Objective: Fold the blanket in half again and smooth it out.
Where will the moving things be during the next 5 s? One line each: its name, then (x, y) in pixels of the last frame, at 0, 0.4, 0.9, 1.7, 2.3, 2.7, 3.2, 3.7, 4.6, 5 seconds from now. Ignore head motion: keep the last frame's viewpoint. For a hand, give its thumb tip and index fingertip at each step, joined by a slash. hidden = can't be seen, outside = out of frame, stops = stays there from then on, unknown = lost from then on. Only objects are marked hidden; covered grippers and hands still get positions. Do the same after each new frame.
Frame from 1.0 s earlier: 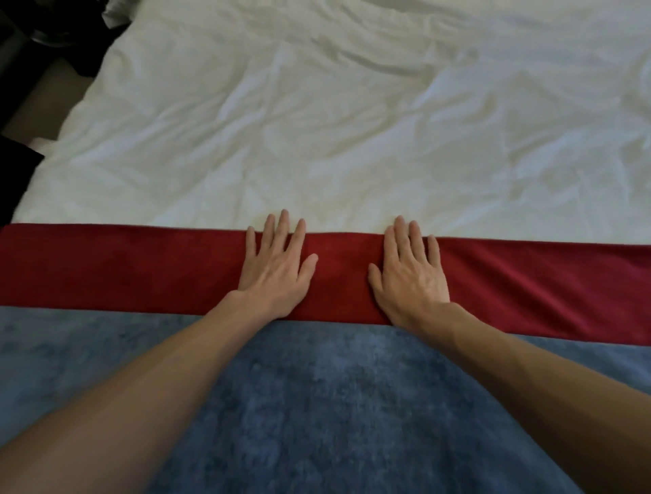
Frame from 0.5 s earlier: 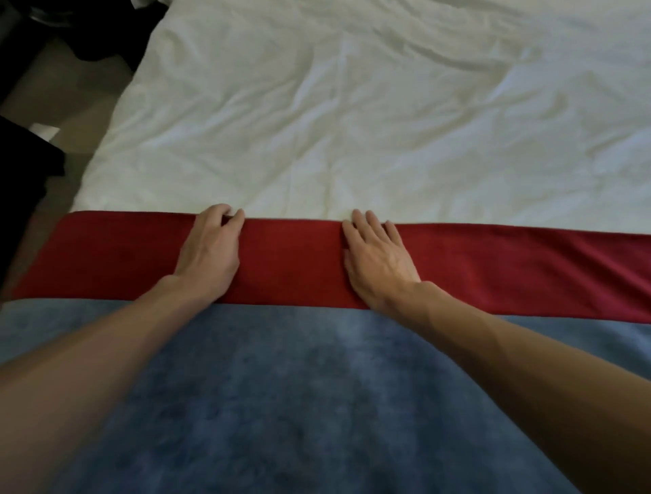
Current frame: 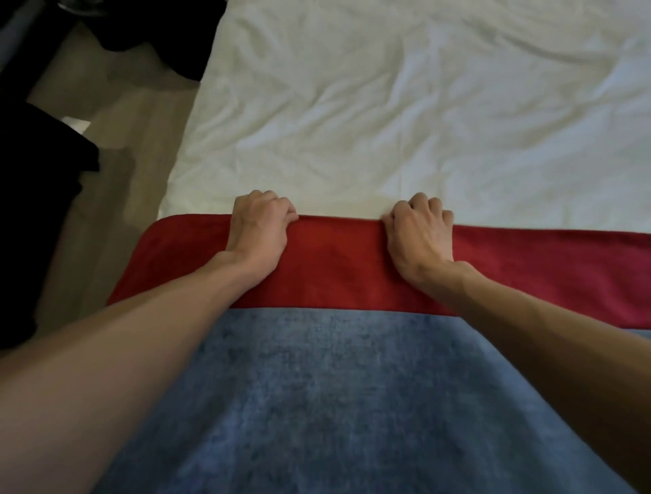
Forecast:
blue blanket with red stripe: (392, 362) (395, 392) (395, 392) (395, 392) (395, 392) (395, 392) (395, 392) (395, 392) (395, 392) (374, 390)
left hand: (295, 207)/(291, 211) (287, 232)/(256, 196) (291, 236)/(258, 199) (243, 287)/(246, 236) (171, 287)/(182, 247) (152, 304)/(171, 262) (161, 303)/(183, 265) (158, 305)/(181, 268) (41, 471)/(70, 463) (75, 426)/(84, 431)
right hand: (392, 211)/(400, 218) (339, 245)/(359, 208) (338, 249)/(359, 212) (231, 325)/(275, 288) (176, 365)/(225, 323) (158, 400)/(208, 373) outside outside outside outside

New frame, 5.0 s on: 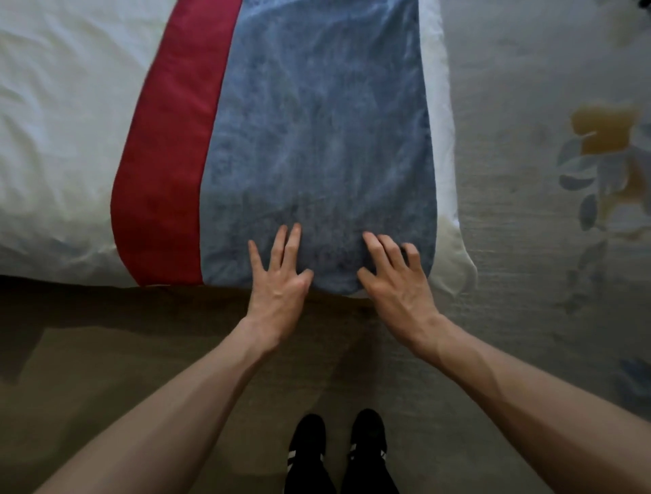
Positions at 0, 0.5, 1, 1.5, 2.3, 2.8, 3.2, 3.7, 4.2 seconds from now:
blue blanket with red stripe: (295, 122) (299, 104) (305, 84) (304, 89) (297, 109) (293, 124) (296, 117) (291, 119) (287, 128)
left hand: (297, 294)/(301, 284) (307, 297)/(310, 285) (140, 237)/(116, 208) (131, 236)/(129, 241) (125, 285)/(120, 286) (137, 302)/(132, 302) (138, 260)/(130, 261) (128, 270)/(131, 274) (135, 283)/(136, 288)
right hand: (375, 294)/(373, 280) (370, 309)/(371, 295) (423, 257)/(435, 255) (423, 260)/(421, 272) (431, 312)/(428, 321) (415, 329)/(415, 339) (411, 276)/(426, 272) (428, 285)/(422, 299) (429, 301)/(424, 316)

